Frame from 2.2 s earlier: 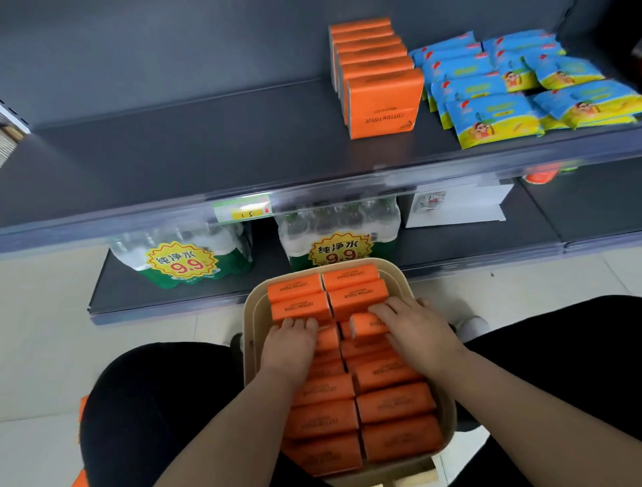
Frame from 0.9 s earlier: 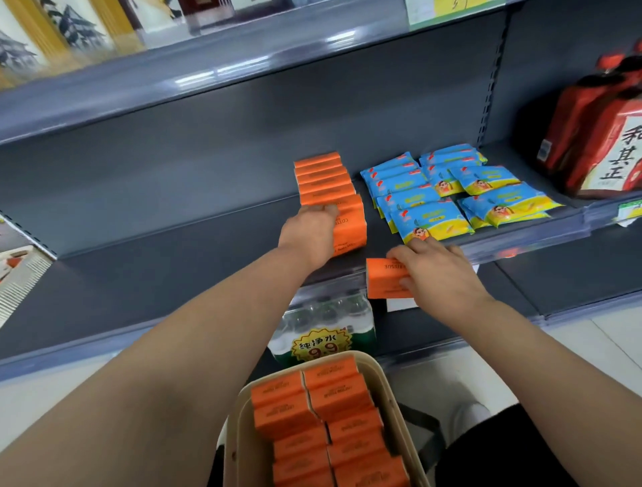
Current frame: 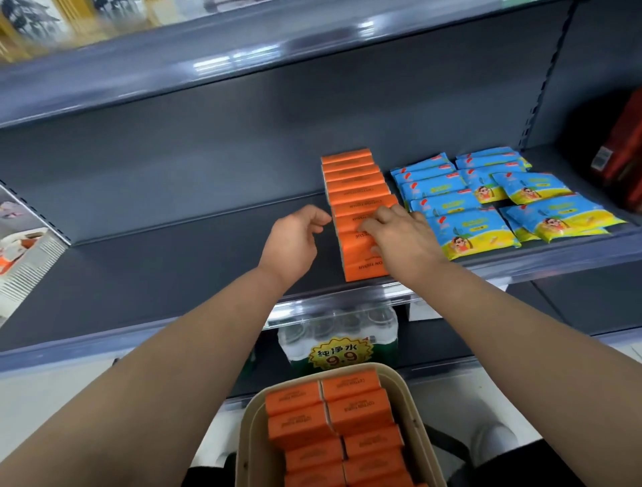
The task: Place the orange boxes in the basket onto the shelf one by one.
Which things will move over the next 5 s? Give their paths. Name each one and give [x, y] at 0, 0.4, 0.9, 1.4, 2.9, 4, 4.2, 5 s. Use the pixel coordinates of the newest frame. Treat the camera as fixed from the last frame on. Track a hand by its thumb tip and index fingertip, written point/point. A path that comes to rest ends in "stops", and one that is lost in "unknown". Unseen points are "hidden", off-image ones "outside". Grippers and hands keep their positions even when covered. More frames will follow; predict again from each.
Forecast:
orange tissue pack: [369, 253] [370, 255] [385, 248] stops
orange tissue pack: outside outside outside outside outside [205, 266] [211, 241] [294, 182]
orange tissue pack: outside outside outside outside [376, 470] [286, 264] [279, 251] [289, 231]
left hand: [298, 235]/[323, 221] [301, 239]/[322, 230] [300, 344]/[316, 335] outside/[326, 483] outside [186, 267]/[182, 248] [193, 236]/[200, 218] [286, 171]/[291, 161]
right hand: [377, 242]/[359, 220] [387, 255]/[364, 219] [400, 355]/[370, 321] outside/[367, 458] [377, 478]/[362, 443] [287, 263]/[272, 232] [281, 242]/[266, 220] [290, 217]/[277, 200]

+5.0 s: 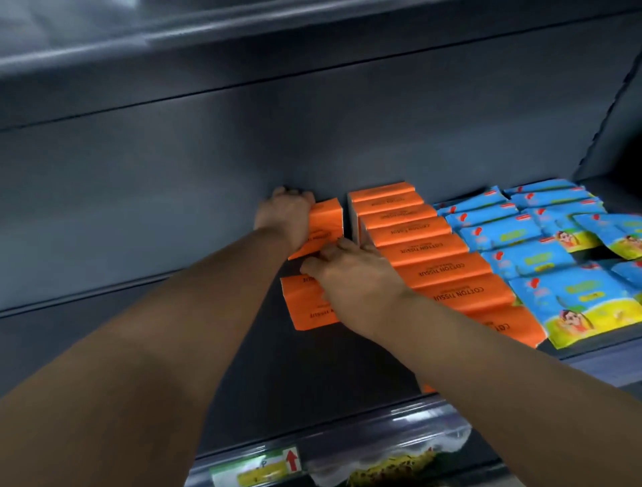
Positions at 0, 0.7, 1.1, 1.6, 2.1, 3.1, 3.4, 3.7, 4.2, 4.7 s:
orange tissue pack: [315, 228] [315, 209] stops
orange tissue pack: [317, 300] [320, 280] [316, 241] [317, 240] [322, 226] stops
left hand: [303, 213]/[308, 199] [270, 207]/[280, 185] [227, 233]/[239, 211] [238, 238]/[246, 216] [255, 478]/[271, 425] outside outside outside outside outside
right hand: [325, 287]/[302, 260] [330, 258]/[308, 242] [322, 222]/[305, 205] [330, 221]/[306, 195] outside/[332, 445] outside outside outside outside outside

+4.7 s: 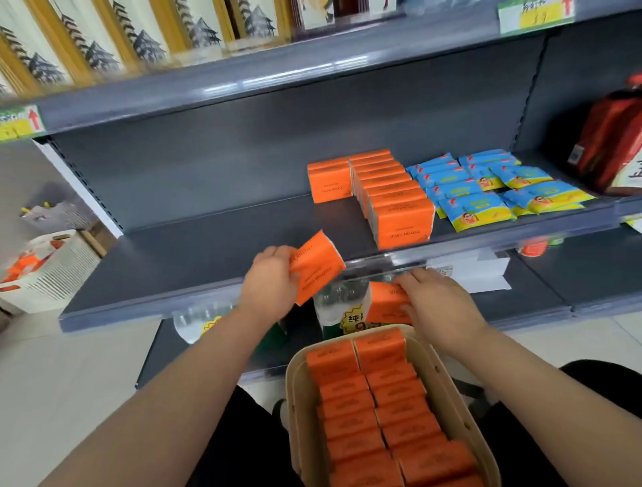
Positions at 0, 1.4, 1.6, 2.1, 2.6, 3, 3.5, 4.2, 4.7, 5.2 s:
orange tissue pack: [314, 266] [338, 189] [335, 185] [330, 177] stops
orange tissue pack: [389, 303] [335, 230] [333, 225] [336, 204] [334, 200] [334, 192] stops
orange tissue pack: [367, 472] [367, 472] [367, 472] [367, 472] [367, 472] [367, 472] [367, 472] [369, 468] [356, 389] [319, 243]
orange tissue pack: [437, 462] [437, 462] [437, 462] [437, 462] [437, 462] [437, 462] [437, 462] [419, 444] [408, 388] [380, 275]
left hand: [290, 271]/[295, 250] [323, 181]/[325, 167] [312, 176]/[311, 162] [287, 187]/[288, 173] [290, 194]/[293, 177] [327, 325]/[331, 304] [357, 419]/[357, 405] [362, 480]/[369, 455] [350, 398]/[362, 367] [297, 250]/[311, 222]
right hand: [403, 301]/[391, 281] [343, 209]/[332, 196] [341, 206]/[329, 193] [340, 186]/[324, 170] [344, 192]/[330, 174] [380, 323]/[368, 301] [422, 460]/[407, 421] [426, 435]/[419, 423] [412, 388]/[396, 368] [405, 287]/[385, 263]

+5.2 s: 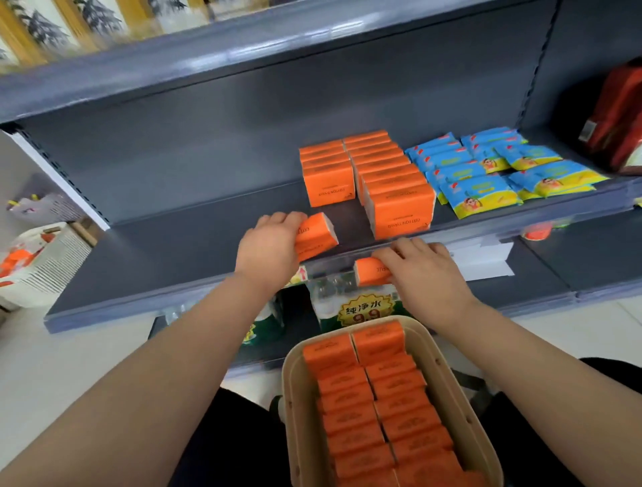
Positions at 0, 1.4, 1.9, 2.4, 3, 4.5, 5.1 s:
orange tissue pack: [311, 237] [328, 180] stops
orange tissue pack: [377, 270] [338, 228] [333, 207] [334, 208] [336, 192] stops
orange tissue pack: outside outside outside outside outside [368, 463] [328, 245]
orange tissue pack: outside outside outside outside outside [415, 435] [407, 291]
left hand: [287, 245]/[301, 214] [283, 193]/[287, 170] [280, 209]/[283, 187] [285, 214]/[291, 193] [353, 389]/[359, 361] [359, 477]/[365, 449] [312, 250]/[314, 224]
right hand: [403, 282]/[382, 257] [343, 217]/[332, 196] [339, 188]/[320, 173] [342, 193]/[320, 174] [400, 417]/[385, 379] [417, 425]/[398, 403] [412, 292]/[400, 267]

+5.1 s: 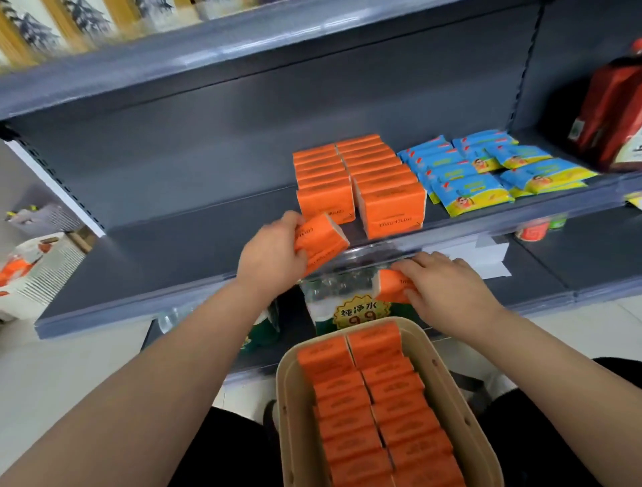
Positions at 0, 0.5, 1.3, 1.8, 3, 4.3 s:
orange tissue pack: [318, 242] [336, 207] [323, 200] stops
orange tissue pack: [397, 286] [382, 283] [322, 216] [327, 224] stops
orange tissue pack: [375, 342] [375, 342] [375, 342] [375, 342] [375, 342] [386, 364]
left hand: [301, 247]/[304, 221] [318, 204]/[326, 183] [282, 208]/[306, 192] [318, 233]/[305, 201] [323, 324]/[326, 297] [322, 355]/[323, 335]
right hand: [403, 287]/[391, 263] [385, 285]/[371, 262] [324, 207]/[309, 192] [335, 232]/[329, 194] [382, 310]/[369, 280] [393, 359]/[384, 343]

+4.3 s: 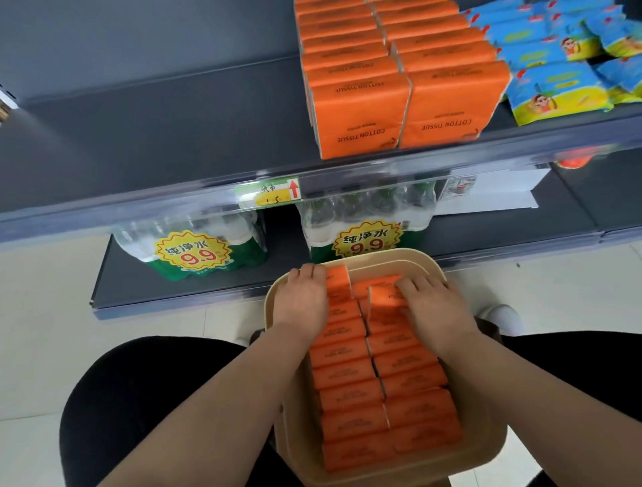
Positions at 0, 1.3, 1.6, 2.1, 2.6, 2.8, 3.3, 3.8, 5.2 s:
orange tissue pack: [327, 282] [224, 141] [213, 70] [257, 29] [275, 23] [251, 11] stops
orange tissue pack: [392, 301] [373, 129] outside outside outside outside [262, 45] [264, 51] [267, 48]
left hand: [321, 289]/[322, 265] [190, 164]/[178, 121] [176, 67]/[181, 29] [232, 25]/[242, 3] [251, 13]/outside [211, 6]/outside [197, 48]/[207, 11] [212, 46]/[217, 14] [357, 408]/[351, 386]
right hand: [404, 300]/[395, 280] [421, 152]/[381, 83] outside outside outside outside [265, 16]/outside [273, 20]/outside [412, 374]/[400, 363]

